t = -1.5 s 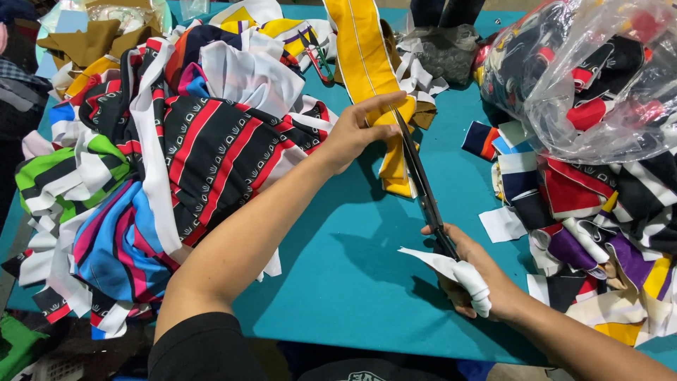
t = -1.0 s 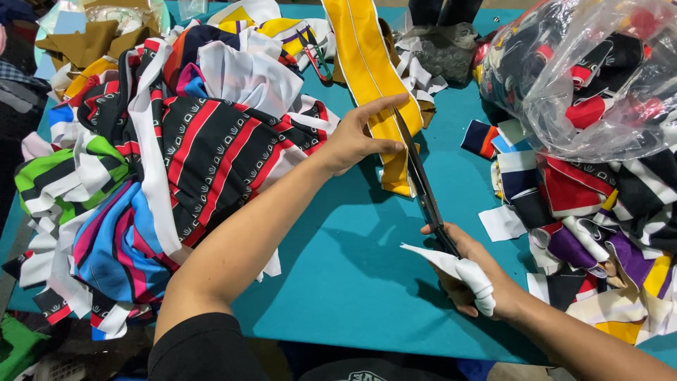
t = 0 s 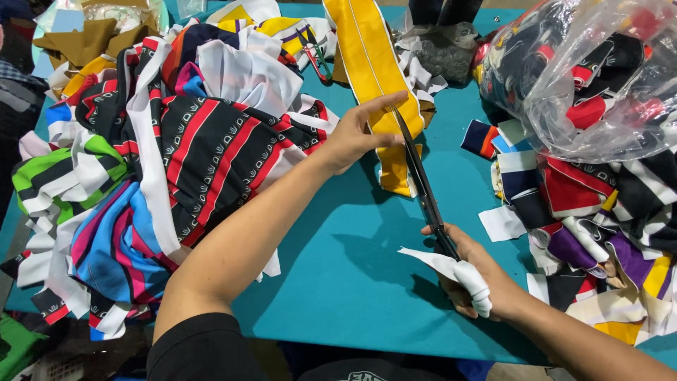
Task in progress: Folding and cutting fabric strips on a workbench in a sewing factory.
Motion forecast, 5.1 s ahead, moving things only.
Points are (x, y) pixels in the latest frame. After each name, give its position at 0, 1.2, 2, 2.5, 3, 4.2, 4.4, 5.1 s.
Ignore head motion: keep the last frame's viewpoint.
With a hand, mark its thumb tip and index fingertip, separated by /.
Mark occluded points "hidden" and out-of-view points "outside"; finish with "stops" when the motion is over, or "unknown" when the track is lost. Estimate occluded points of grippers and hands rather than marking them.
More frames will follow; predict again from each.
yellow fabric strip with white edges: (378, 87) (379, 87) (384, 91) (382, 91) (383, 94) (386, 104) (389, 110) (391, 115)
left hand: (399, 138)/(405, 98) (401, 145)/(406, 100) (408, 157)/(405, 96) (404, 142)/(405, 94) (406, 147)/(409, 101) (397, 124)/(403, 97) (403, 140)/(406, 98) (406, 151)/(406, 97)

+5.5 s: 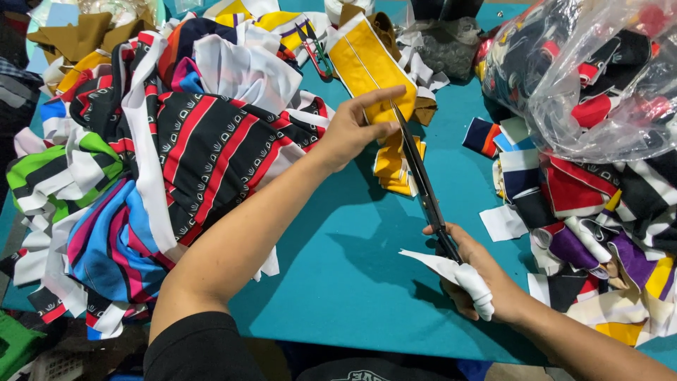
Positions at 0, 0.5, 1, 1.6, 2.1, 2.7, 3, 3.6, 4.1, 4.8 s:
yellow fabric strip with white edges: (389, 111) (392, 115) (392, 118) (394, 122) (391, 120) (394, 125) (394, 125) (393, 130) (395, 128) (394, 134)
left hand: (398, 126)/(402, 91) (405, 142)/(403, 89) (405, 141)/(404, 89) (407, 146)/(406, 89) (399, 130)/(402, 88) (405, 143)/(405, 89) (404, 143)/(404, 89) (392, 115)/(398, 93) (407, 140)/(405, 91) (398, 128)/(403, 90)
right hand: (434, 258)/(421, 232) (434, 253)/(424, 230) (435, 267)/(422, 232) (433, 260)/(424, 229) (433, 267)/(421, 233) (437, 252)/(426, 227) (434, 262)/(423, 229) (435, 266)/(423, 231) (440, 242)/(426, 227) (436, 262)/(425, 231)

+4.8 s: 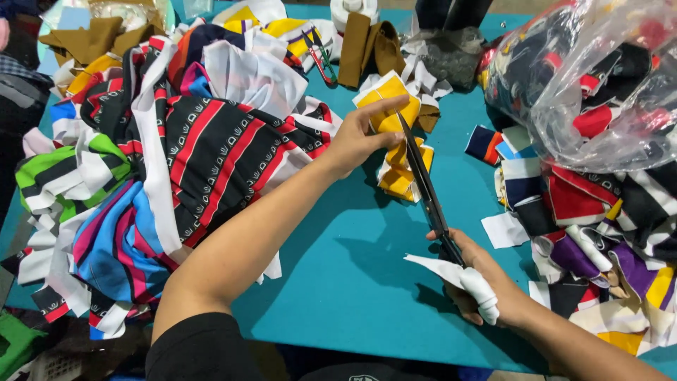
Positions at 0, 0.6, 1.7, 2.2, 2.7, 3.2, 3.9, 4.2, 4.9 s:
yellow fabric strip with white edges: (398, 141) (401, 137) (403, 148) (406, 145) (403, 147) (406, 144) (406, 148) (406, 147) (405, 159)
left hand: (402, 135)/(408, 98) (410, 148)/(410, 99) (403, 138)/(409, 98) (410, 152)/(413, 99) (403, 134)/(409, 96) (409, 148)/(411, 96) stops
right hand: (438, 267)/(427, 236) (436, 268)/(425, 236) (438, 273)/(426, 236) (440, 255)/(430, 234) (439, 267)/(426, 237) (441, 250)/(427, 235) (441, 247)/(427, 235) (438, 271)/(426, 235) (443, 243)/(428, 233)

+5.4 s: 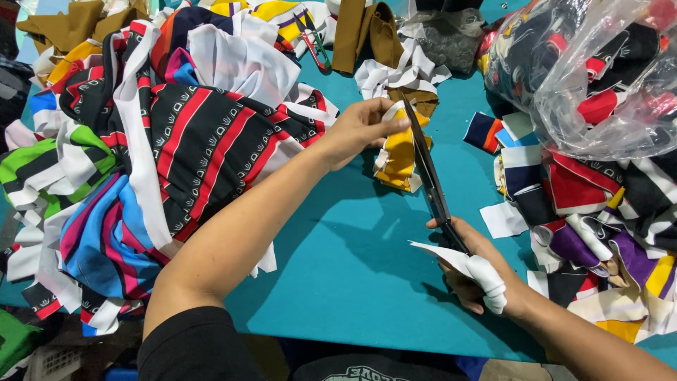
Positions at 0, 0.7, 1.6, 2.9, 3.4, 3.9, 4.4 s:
yellow fabric strip with white edges: (401, 147) (411, 147) (410, 148) (410, 151) (411, 151) (411, 153) (414, 157)
left hand: (405, 122)/(405, 119) (399, 125)/(406, 127) (398, 123)/(407, 125) (404, 122)/(409, 117) (407, 125)/(406, 125) (411, 130)/(409, 129) (413, 136)/(406, 136)
right hand: (443, 234)/(428, 224) (438, 262)/(424, 220) (433, 266)/(422, 228) (432, 263)/(423, 227) (434, 270)/(423, 230) (438, 258)/(425, 232) (433, 262)/(423, 231)

